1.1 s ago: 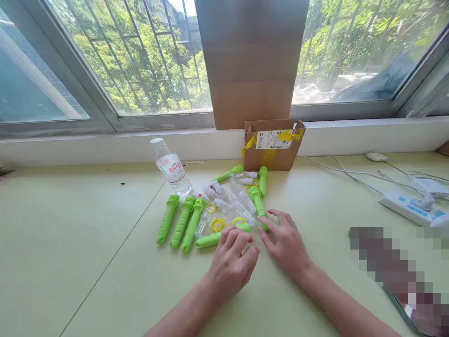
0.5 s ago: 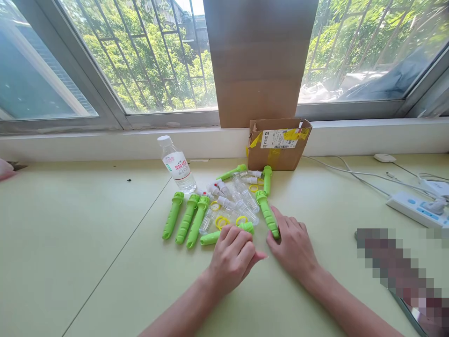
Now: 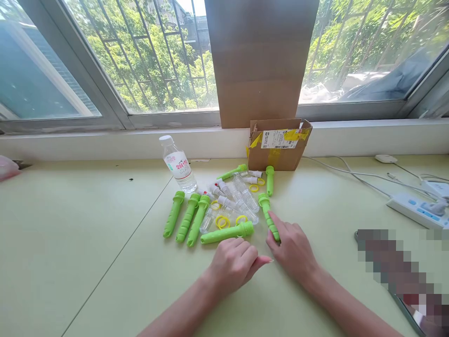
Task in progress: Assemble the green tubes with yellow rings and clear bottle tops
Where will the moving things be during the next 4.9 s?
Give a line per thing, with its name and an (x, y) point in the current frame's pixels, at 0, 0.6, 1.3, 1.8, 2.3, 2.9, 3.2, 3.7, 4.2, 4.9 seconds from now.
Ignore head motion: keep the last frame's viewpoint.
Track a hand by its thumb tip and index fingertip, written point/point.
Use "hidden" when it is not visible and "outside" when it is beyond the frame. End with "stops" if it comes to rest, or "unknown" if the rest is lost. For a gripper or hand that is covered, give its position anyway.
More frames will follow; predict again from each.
green plastic tube: (269, 217) (227, 239) (263, 278) (266, 279) (262, 263) (258, 252) (256, 249) (252, 242) stops
yellow plastic ring: (241, 220) (241, 220) (241, 220) (239, 219) (266, 209) (273, 218) (272, 224) (267, 236) (267, 235) (263, 239)
left hand: (268, 258)/(250, 267) (240, 239)/(243, 236) (262, 257)/(253, 272) (265, 260)/(258, 269) (255, 253)/(254, 262) (245, 254)/(249, 256) (245, 251)/(248, 254) (240, 246)/(244, 247) stops
right hand: (272, 230)/(268, 212) (258, 261)/(251, 237) (257, 227)/(248, 219) (242, 227)/(238, 223) (268, 220)/(266, 208) (274, 216)/(271, 215) (273, 221)/(264, 216) (269, 232)/(258, 228) (264, 237)/(251, 225) (257, 244)/(250, 224)

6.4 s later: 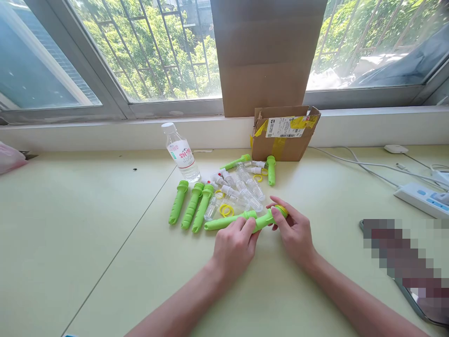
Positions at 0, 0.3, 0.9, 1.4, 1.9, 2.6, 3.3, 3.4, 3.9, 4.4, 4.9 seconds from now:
right hand: (272, 211)/(269, 199) (268, 216)/(270, 199) (266, 216)/(272, 202) (266, 216)/(282, 211) (266, 215)/(283, 215) (265, 219)/(285, 214) (277, 206)/(284, 215) (282, 203)/(282, 215) (281, 208)/(282, 212) (286, 214)/(272, 206) (286, 214)/(269, 204)

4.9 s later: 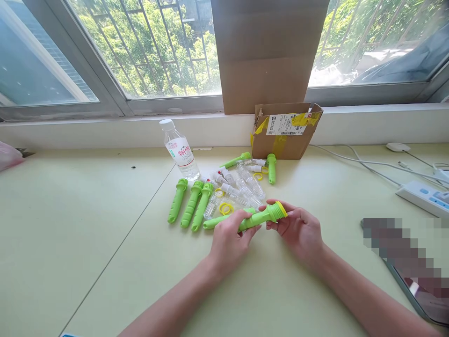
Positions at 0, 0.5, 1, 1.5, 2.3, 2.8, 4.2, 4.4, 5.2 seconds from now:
left hand: (257, 226)/(251, 222) (256, 226)/(251, 221) (257, 227)/(251, 224) (263, 227)/(256, 231) (260, 220)/(264, 239) (268, 225)/(262, 232) (258, 216)/(266, 236) (262, 219)/(265, 237) (264, 222)/(261, 230)

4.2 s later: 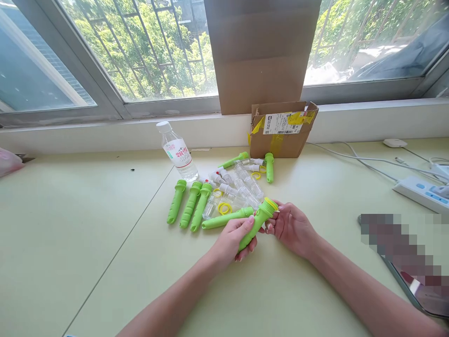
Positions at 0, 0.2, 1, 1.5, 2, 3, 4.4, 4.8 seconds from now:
left hand: (255, 215)/(263, 235) (259, 218)/(263, 236) (260, 221)/(258, 229) (259, 220)/(255, 232) (265, 227)/(253, 230) (259, 221)/(254, 240) (266, 228)/(252, 228) (261, 222)/(257, 231)

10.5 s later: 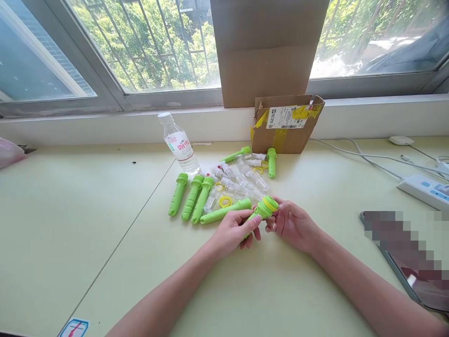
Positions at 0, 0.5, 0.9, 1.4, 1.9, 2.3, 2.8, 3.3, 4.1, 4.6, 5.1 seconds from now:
left hand: (264, 217)/(262, 235) (266, 219)/(260, 218) (263, 215)/(256, 230) (248, 212)/(259, 230) (265, 218)/(254, 220) (264, 215)/(258, 223) (261, 213)/(260, 231) (271, 226)/(257, 224) (265, 217)/(263, 233) (270, 221)/(258, 219) (268, 219)/(266, 225)

